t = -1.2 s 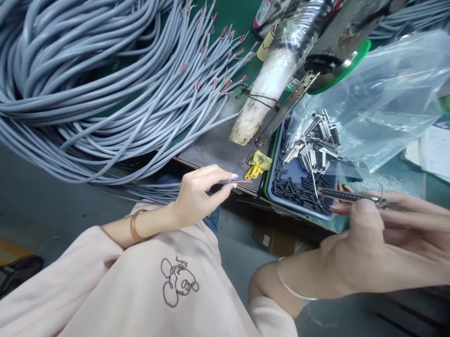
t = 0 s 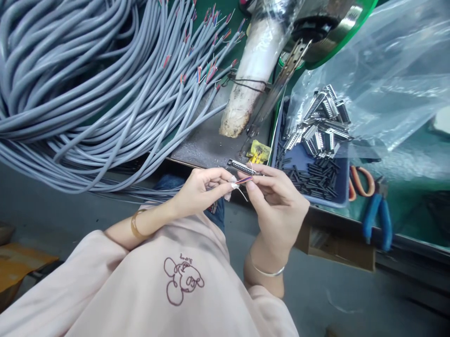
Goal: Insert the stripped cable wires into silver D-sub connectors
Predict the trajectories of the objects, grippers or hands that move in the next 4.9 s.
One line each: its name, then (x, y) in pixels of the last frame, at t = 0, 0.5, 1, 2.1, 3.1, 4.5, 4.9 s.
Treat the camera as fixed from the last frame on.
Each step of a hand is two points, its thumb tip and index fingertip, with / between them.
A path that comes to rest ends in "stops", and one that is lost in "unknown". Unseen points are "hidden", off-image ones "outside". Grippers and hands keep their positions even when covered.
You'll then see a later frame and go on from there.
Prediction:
silver D-sub connector: (243, 168) (242, 170) (237, 171) (242, 169) (246, 158) (248, 166) (247, 186)
gray cable with stripped colored wires: (222, 183) (219, 185) (218, 190) (211, 171) (216, 159) (215, 176) (217, 183)
left hand: (240, 190)/(234, 189) (241, 191)/(231, 188) (248, 201)/(228, 195) (234, 173)/(215, 171) (235, 158)/(219, 159) (237, 177)/(228, 174) (244, 186)/(229, 187)
right hand: (246, 181)/(244, 180) (239, 186)/(239, 185) (238, 186)/(240, 183) (240, 184)/(243, 187) (243, 171)/(245, 175) (246, 175)/(248, 181) (283, 180)/(281, 181)

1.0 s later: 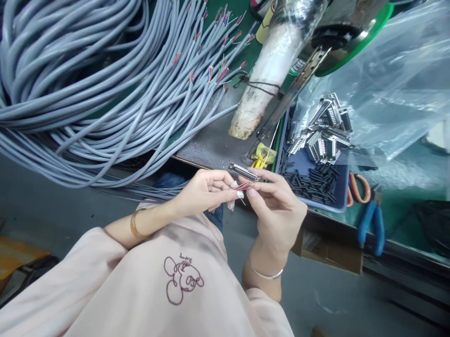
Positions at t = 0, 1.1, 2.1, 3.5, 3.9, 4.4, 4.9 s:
silver D-sub connector: (244, 172) (248, 171) (255, 160) (255, 168) (255, 188) hidden hidden
gray cable with stripped colored wires: (224, 190) (218, 171) (224, 160) (221, 176) (223, 183) (227, 188) (227, 191)
left hand: (255, 203)/(234, 196) (241, 174)/(222, 171) (243, 159)/(227, 160) (244, 179)/(234, 174) (252, 188)/(235, 188) (250, 198)/(240, 189) (253, 201)/(240, 194)
right hand: (244, 187)/(246, 185) (246, 185)/(249, 188) (249, 172)/(252, 177) (252, 177)/(254, 183) (291, 184)/(288, 185) (247, 183)/(245, 182) (245, 186)/(243, 186)

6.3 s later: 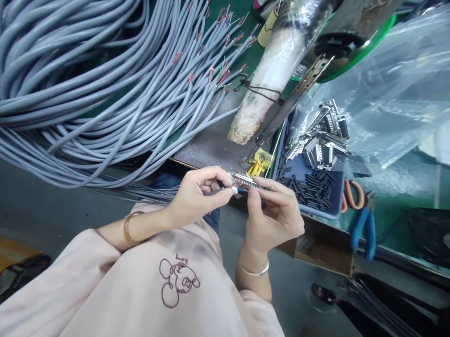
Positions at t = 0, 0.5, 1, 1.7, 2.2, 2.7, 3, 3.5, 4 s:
silver D-sub connector: (245, 181) (246, 166) (247, 160) (244, 165) (245, 160) (247, 161) (244, 165) stops
gray cable with stripped colored wires: (217, 190) (218, 173) (220, 169) (217, 174) (220, 170) (221, 169) (219, 172) stops
left hand: (237, 193)/(227, 190) (237, 173)/(225, 171) (236, 169)/(227, 170) (237, 173)/(227, 173) (238, 169)/(230, 167) (240, 170)/(231, 166) (237, 171)/(228, 169) stops
right hand: (246, 186)/(251, 192) (245, 180)/(247, 186) (245, 175)/(248, 181) (244, 177)/(247, 183) (243, 174)/(246, 178) (240, 177)/(243, 184) (239, 178)/(241, 186) (241, 175)/(246, 182) (238, 177)/(240, 185)

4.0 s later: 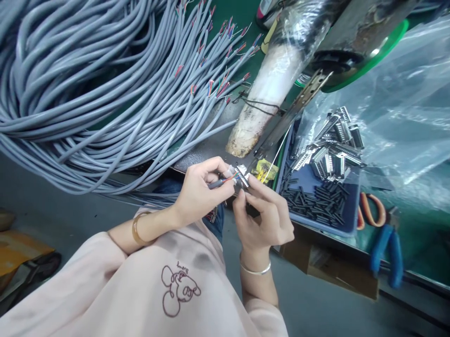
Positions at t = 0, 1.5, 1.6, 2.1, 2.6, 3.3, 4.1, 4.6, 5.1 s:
silver D-sub connector: (241, 177) (240, 197) (240, 193) (239, 191) (238, 224) (244, 194) (239, 184) (241, 176) (243, 173)
gray cable with stripped colored wires: (217, 183) (213, 198) (214, 198) (215, 199) (219, 211) (217, 198) (212, 192) (214, 186) (216, 183)
left hand: (236, 185)/(226, 183) (229, 204)/(229, 198) (230, 204)/(229, 199) (228, 204)/(226, 196) (233, 227)/(230, 210) (237, 202)/(226, 193) (236, 198)/(224, 192) (233, 189)/(222, 185) (231, 185)/(223, 184)
right hand: (237, 189)/(239, 198) (242, 199)/(242, 190) (240, 198)/(239, 194) (238, 196)/(236, 201) (236, 203)/(236, 208) (224, 210)/(219, 209) (242, 196)/(244, 201) (245, 187)/(248, 192) (242, 185)/(246, 192)

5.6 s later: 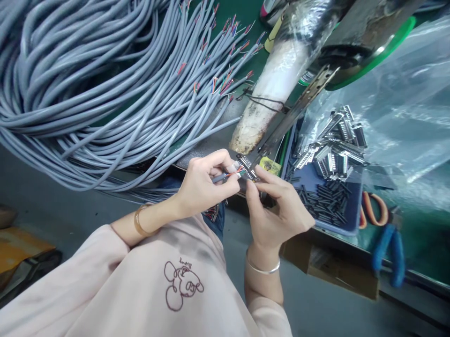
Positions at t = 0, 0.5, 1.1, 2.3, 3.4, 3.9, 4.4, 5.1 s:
silver D-sub connector: (248, 168) (247, 168) (246, 170) (247, 171) (244, 169) (250, 169) (244, 172) (237, 174)
left hand: (236, 179)/(227, 179) (235, 181)/(226, 179) (237, 182)/(226, 179) (239, 181)/(230, 185) (244, 186)/(230, 182) (249, 184)/(233, 180) (243, 186)/(229, 183) (244, 189)/(223, 183)
right hand: (246, 181)/(248, 187) (247, 182)/(250, 191) (249, 181)/(251, 190) (247, 181)/(249, 187) (242, 181)/(246, 192) (247, 178)/(251, 188) (244, 183)/(246, 192) (274, 199)/(282, 197)

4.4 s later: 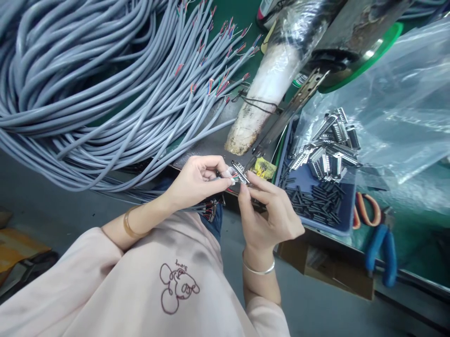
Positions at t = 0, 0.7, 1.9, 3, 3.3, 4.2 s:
left hand: (238, 187)/(225, 184) (238, 190)/(219, 184) (237, 181)/(226, 180) (242, 184)/(229, 178) (243, 186)/(226, 179) (240, 181)/(227, 174)
right hand: (239, 184)/(242, 193) (268, 200)/(276, 198) (242, 184)/(246, 188) (241, 182)/(245, 190) (240, 184)/(243, 192) (243, 181)/(245, 189)

